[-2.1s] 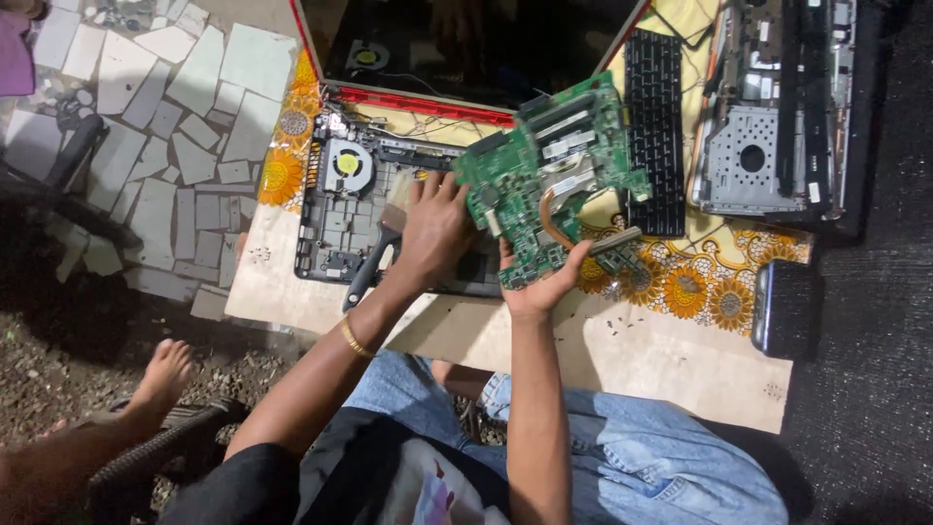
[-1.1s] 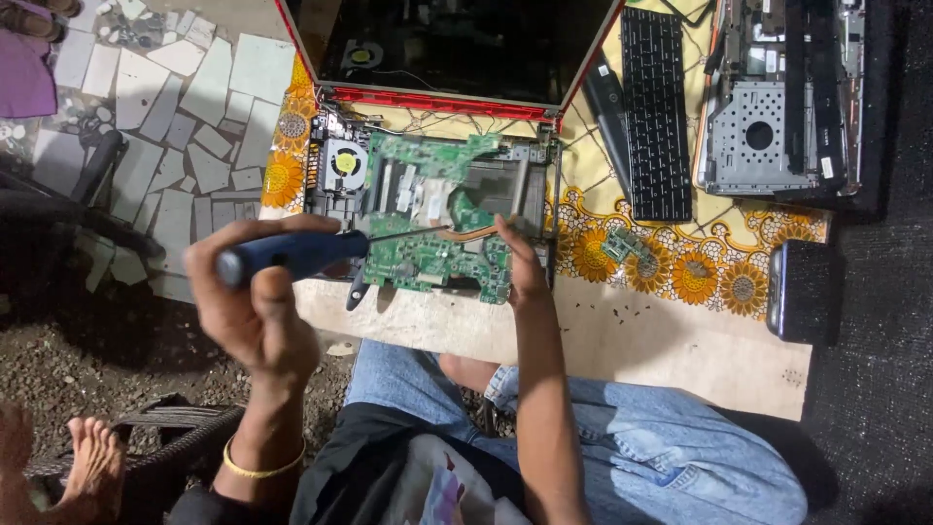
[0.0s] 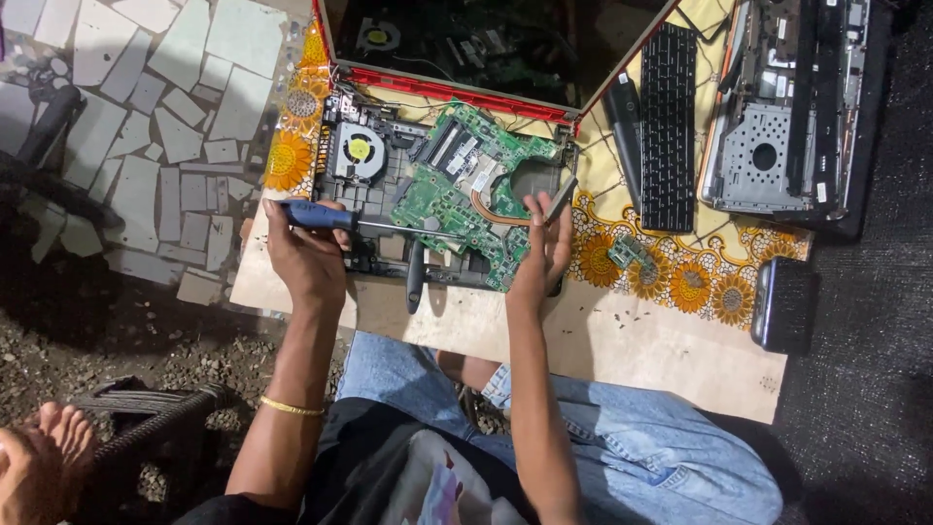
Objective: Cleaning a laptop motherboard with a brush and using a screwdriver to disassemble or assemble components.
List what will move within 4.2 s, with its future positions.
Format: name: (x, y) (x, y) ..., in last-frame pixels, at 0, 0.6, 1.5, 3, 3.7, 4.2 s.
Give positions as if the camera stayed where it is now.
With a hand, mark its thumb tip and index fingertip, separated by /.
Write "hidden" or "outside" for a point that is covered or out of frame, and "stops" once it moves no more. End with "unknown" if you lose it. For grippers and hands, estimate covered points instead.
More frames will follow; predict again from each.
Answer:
green laptop motherboard: (469, 193) (473, 188) (499, 210) (498, 219) (505, 222) (511, 223)
blue-handled screwdriver: (338, 220) (338, 223) (524, 137) (506, 143) (494, 171) (499, 177)
left hand: (261, 207)/(299, 202) (262, 208)/(302, 199) (551, 161)/(525, 144) (530, 153)/(514, 141) (508, 166)/(494, 151) (525, 188)/(518, 156)
right hand: (536, 211)/(567, 199) (520, 211)/(531, 197) (493, 221)/(496, 214) (536, 234)/(539, 233) (576, 244)/(585, 244) (529, 238)/(536, 223)

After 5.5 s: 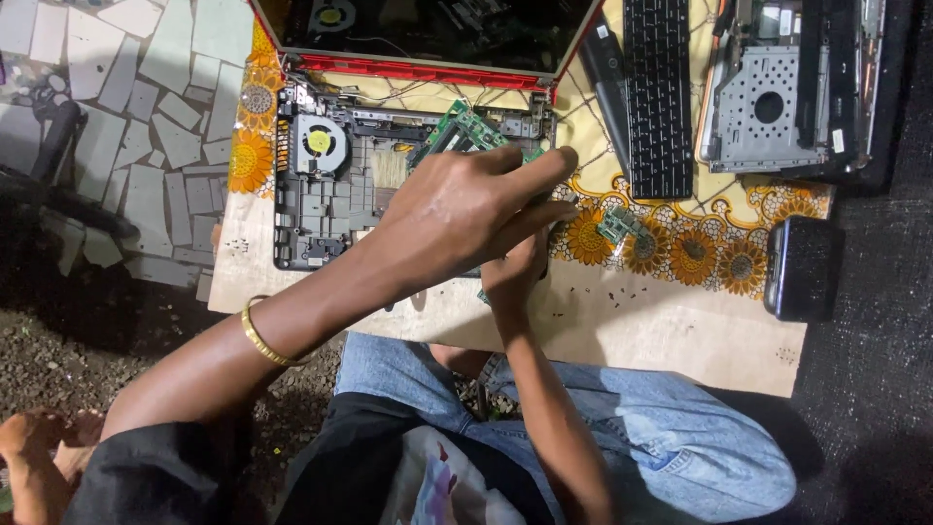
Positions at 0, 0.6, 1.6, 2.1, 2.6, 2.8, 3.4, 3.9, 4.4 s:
green laptop motherboard: (466, 134) (463, 114) (476, 258) stops
left hand: (567, 209)/(558, 175) (551, 169)/(552, 152) (587, 186)/(550, 136) (547, 193)/(534, 143) (561, 184)/(524, 154) (561, 190)/(547, 141) (594, 191)/(537, 148) (565, 199)/(552, 155) (602, 207)/(535, 170)
right hand: (496, 218)/(509, 195) (503, 223)/(513, 198) (511, 208)/(604, 150) (517, 197)/(613, 122) (494, 207)/(589, 123) (534, 189)/(588, 118) (509, 205)/(594, 125) (523, 249)/(600, 125) (540, 198)/(631, 114)

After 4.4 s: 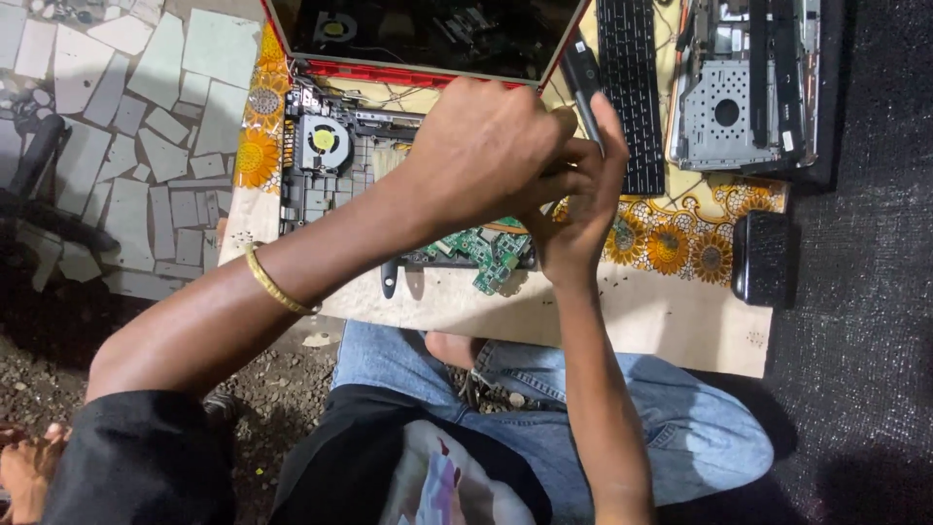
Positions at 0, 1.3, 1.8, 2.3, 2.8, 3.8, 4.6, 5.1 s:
green laptop motherboard: (481, 241) (481, 241) (481, 241) (481, 241) (481, 241) (462, 208) stops
blue-handled screwdriver: hidden (547, 148) (540, 149) (523, 151) (514, 157) (481, 95) (487, 104) (491, 106)
left hand: (589, 189)/(531, 156) (562, 189)/(540, 114) (561, 186)/(544, 111) (536, 183)/(520, 147) (554, 181)/(504, 143) (523, 109)/(463, 89) (523, 117)/(476, 96) (519, 113)/(495, 94)
right hand: (535, 181)/(612, 109) (536, 171)/(610, 106) (562, 165)/(597, 109) (521, 185)/(591, 119) (485, 200)/(497, 190) (490, 221)/(495, 199) stops

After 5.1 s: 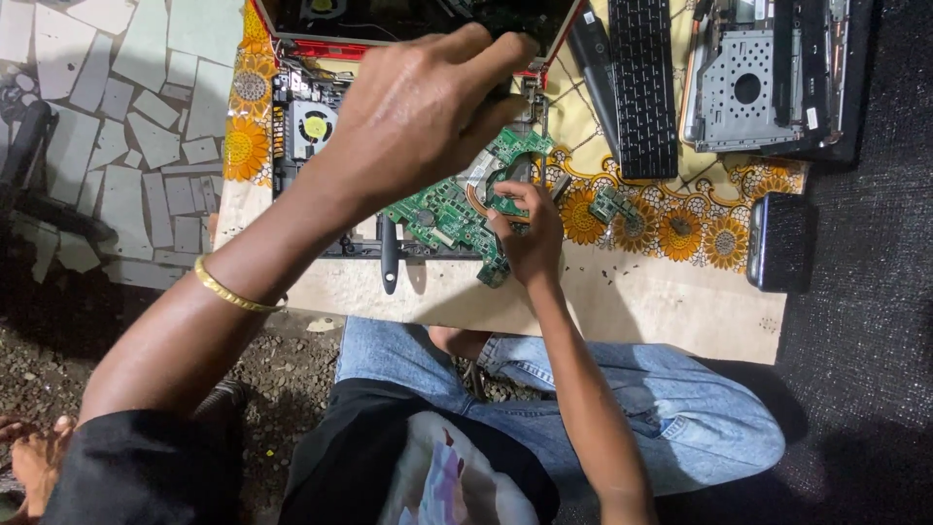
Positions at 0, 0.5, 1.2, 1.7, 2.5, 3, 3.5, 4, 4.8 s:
green laptop motherboard: (464, 200) (455, 204) (444, 193) stops
blue-handled screwdriver: (496, 93) hidden hidden (482, 89) (465, 83) (471, 86) (466, 98) (476, 101) (468, 98)
left hand: (526, 101)/(500, 80) (487, 99)/(472, 104) (555, 134)/(516, 121) (520, 108)/(471, 69) (523, 97)/(457, 57) (502, 110)/(470, 69) (507, 109)/(457, 72) (496, 119)/(490, 69) (503, 122)/(488, 85)
right hand: (493, 213)/(497, 189) (493, 189)/(498, 179) (484, 146)/(524, 108) (465, 142)/(516, 58) (455, 138)/(479, 35) (462, 135)/(493, 65) (458, 135)/(497, 69) (465, 139)/(510, 51) (472, 139)/(506, 25)

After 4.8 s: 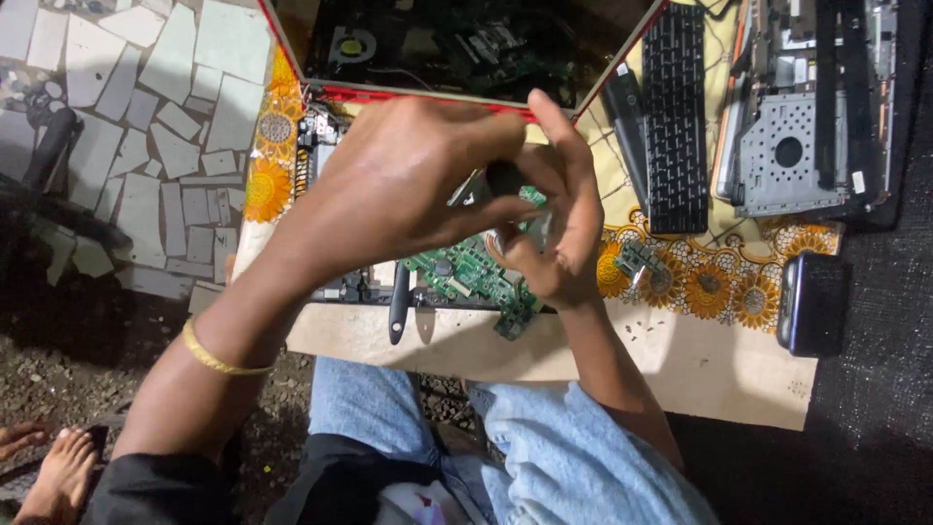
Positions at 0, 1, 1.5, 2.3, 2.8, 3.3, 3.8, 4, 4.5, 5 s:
green laptop motherboard: (469, 262) (469, 262) (469, 262) (486, 242) (480, 241) (481, 242) (479, 250) (486, 281) (478, 238) (476, 252)
blue-handled screwdriver: (503, 181) (503, 187) (495, 185) (506, 141) (520, 127) (526, 134) (537, 134) (581, 153) (525, 98) (546, 116)
left hand: (540, 211)/(527, 173) (550, 204)/(528, 153) (529, 216)/(491, 166) (538, 169)/(513, 125) (548, 145)/(526, 109) (548, 155)/(531, 113) (568, 149)/(526, 131) (598, 174)/(569, 156) (554, 111)/(516, 88) (607, 136)/(556, 108)
right hand: (505, 221)/(546, 107) (486, 219)/(541, 119) (481, 216)/(528, 126) (542, 165)/(542, 137) (541, 169)/(539, 164) (539, 170)/(538, 164) (539, 174)/(538, 166) (538, 184)/(536, 169) (536, 173)/(534, 168) (540, 187)/(541, 160)

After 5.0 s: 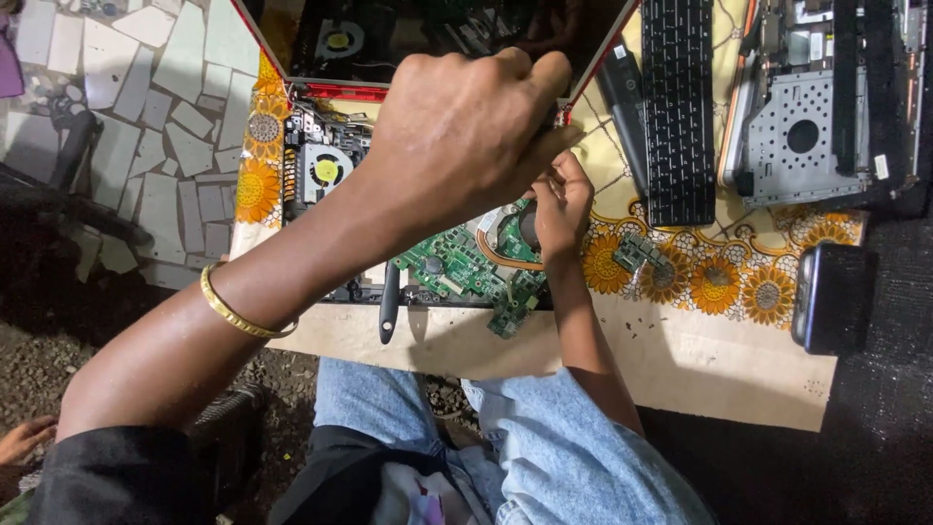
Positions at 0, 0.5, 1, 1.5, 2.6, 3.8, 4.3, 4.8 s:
blue-handled screwdriver: (520, 105) (543, 121) (533, 129) (549, 125) (531, 94) (547, 101) (526, 104) (551, 103)
left hand: (586, 124)/(530, 95) (578, 124)/(494, 116) (566, 142)/(517, 95) (573, 128)/(546, 87) (528, 100)/(517, 94) unknown
right hand: (533, 175)/(534, 147) (496, 195)/(538, 131) (496, 157)/(550, 58) (505, 140)/(562, 63) (498, 148)/(547, 47) (519, 148)/(597, 65) (514, 147)/(578, 55) (531, 136)/(589, 51)

